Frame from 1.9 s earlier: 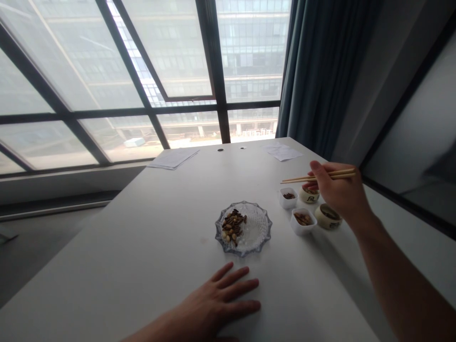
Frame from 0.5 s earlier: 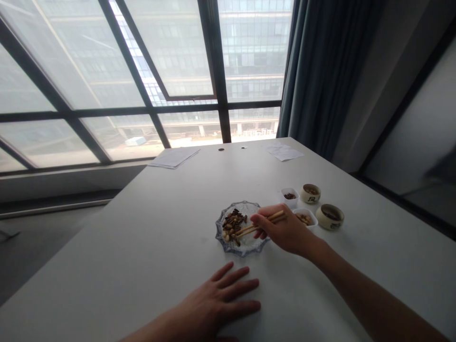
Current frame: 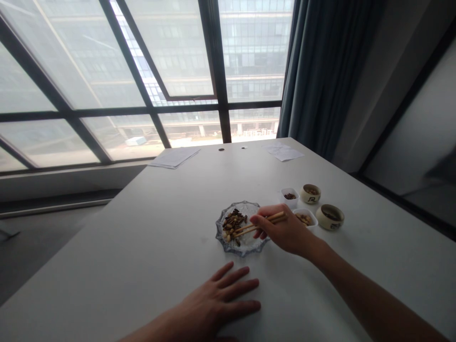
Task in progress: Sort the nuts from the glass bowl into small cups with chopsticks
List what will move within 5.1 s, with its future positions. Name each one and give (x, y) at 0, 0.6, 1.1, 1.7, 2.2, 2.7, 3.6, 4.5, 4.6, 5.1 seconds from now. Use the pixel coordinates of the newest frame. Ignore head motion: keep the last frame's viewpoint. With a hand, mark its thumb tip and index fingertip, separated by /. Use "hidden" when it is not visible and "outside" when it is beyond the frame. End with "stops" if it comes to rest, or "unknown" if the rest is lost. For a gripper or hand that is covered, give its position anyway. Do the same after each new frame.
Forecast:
pair of wooden chopsticks: (259, 225) (332, 176) (349, 172) (281, 206) (258, 226) (278, 207) (359, 167) (258, 226) (256, 227) (277, 209)
right hand: (248, 218)/(255, 232) (318, 158)/(317, 174) (339, 160)/(339, 169) (272, 192)/(271, 206) (246, 213)/(253, 229) (266, 193)/(268, 208) (349, 152)/(345, 166) (245, 219)/(254, 234) (245, 219)/(253, 234) (266, 195)/(267, 209)

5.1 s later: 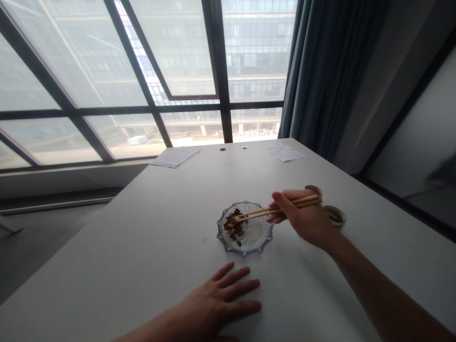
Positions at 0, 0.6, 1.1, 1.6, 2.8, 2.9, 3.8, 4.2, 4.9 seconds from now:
pair of wooden chopsticks: (279, 209) (351, 173) (349, 172) (302, 191) (262, 221) (267, 215) (348, 173) (309, 183) (260, 218)
right hand: (268, 195)/(269, 209) (343, 158)/(341, 172) (338, 159)/(338, 171) (291, 180)/(288, 192) (252, 214)/(256, 229) (259, 207)/(260, 222) (336, 158)/(338, 173) (300, 171)/(297, 182) (252, 218)/(255, 227)

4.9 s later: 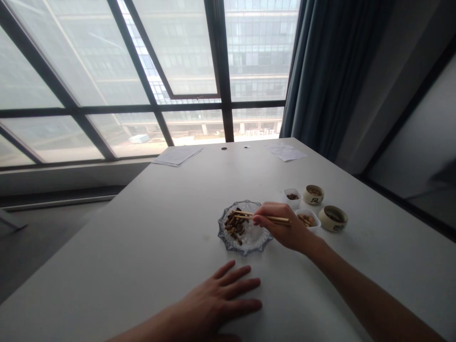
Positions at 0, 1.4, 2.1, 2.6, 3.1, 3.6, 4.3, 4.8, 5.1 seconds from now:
pair of wooden chopsticks: (261, 218) (260, 219) (260, 219) (286, 199) (358, 174) (309, 189) (258, 229) (258, 224) (307, 186)
small brown nut: hidden hidden hidden (248, 196) (320, 180) hidden hidden hidden hidden
small brown nut: hidden hidden hidden hidden hidden hidden hidden (228, 226) (261, 184)
right hand: (253, 217)/(256, 226) (254, 212)/(253, 228) (250, 217)/(253, 228) (276, 190)/(274, 202) (345, 160)/(347, 172) (295, 177)/(293, 187) (248, 228)/(252, 241) (251, 216)/(253, 235) (297, 173)/(293, 184)

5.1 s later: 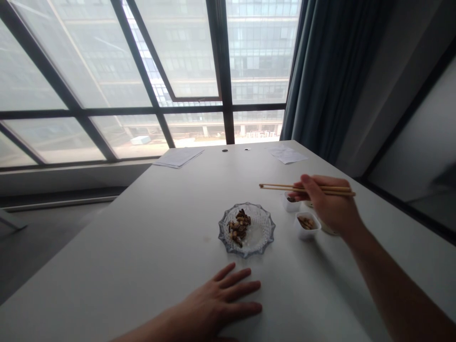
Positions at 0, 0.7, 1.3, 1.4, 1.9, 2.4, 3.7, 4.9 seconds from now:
pair of wooden chopsticks: (307, 189) (359, 176) (324, 186) (306, 195) (275, 211) (279, 211) (326, 183) (273, 217)
small brown nut: (261, 186) (320, 185) hidden hidden hidden hidden hidden hidden
right hand: (297, 176)/(294, 187) (349, 164)/(348, 172) (310, 169)/(308, 181) (294, 181)/(292, 193) (267, 197)/(269, 213) (266, 201)/(274, 218) (316, 170)/(321, 187) (262, 207)/(272, 225)

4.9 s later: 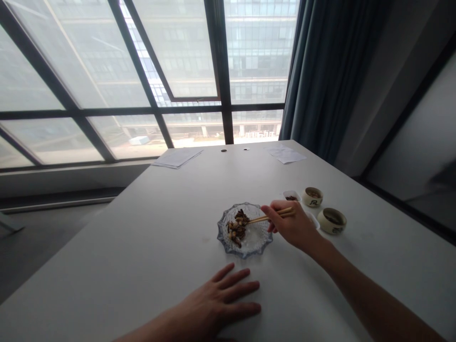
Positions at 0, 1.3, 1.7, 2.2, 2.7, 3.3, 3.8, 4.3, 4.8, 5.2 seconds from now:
pair of wooden chopsticks: (271, 217) (319, 186) (291, 201) (269, 216) (268, 217) (268, 217) (270, 215) (328, 181) (313, 187) (275, 211)
right hand: (261, 207)/(271, 225) (308, 174)/(315, 193) (281, 189)/(286, 208) (259, 209)/(268, 224) (259, 209)/(265, 223) (259, 208)/(263, 223) (263, 205)/(263, 221) (317, 166)/(317, 179) (305, 173)/(302, 186) (269, 202)/(269, 215)

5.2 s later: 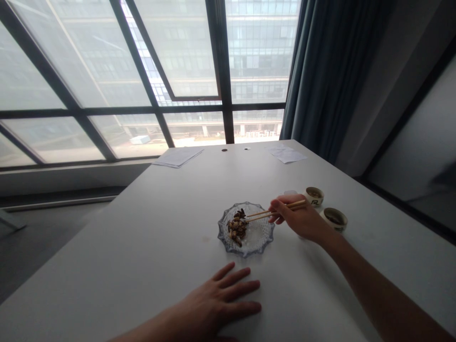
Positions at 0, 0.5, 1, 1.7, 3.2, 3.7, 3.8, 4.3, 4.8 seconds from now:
pair of wooden chopsticks: (275, 211) (274, 213) (320, 185) (300, 196) (324, 183) (327, 183) (326, 183) (278, 214) (270, 220)
right hand: (269, 202)/(269, 214) (266, 201)/(268, 216) (312, 169)/(309, 185) (291, 183)/(289, 195) (315, 165)/(312, 182) (316, 167)/(316, 182) (315, 168)/(315, 182) (268, 206)/(269, 220) (259, 211)/(264, 225)

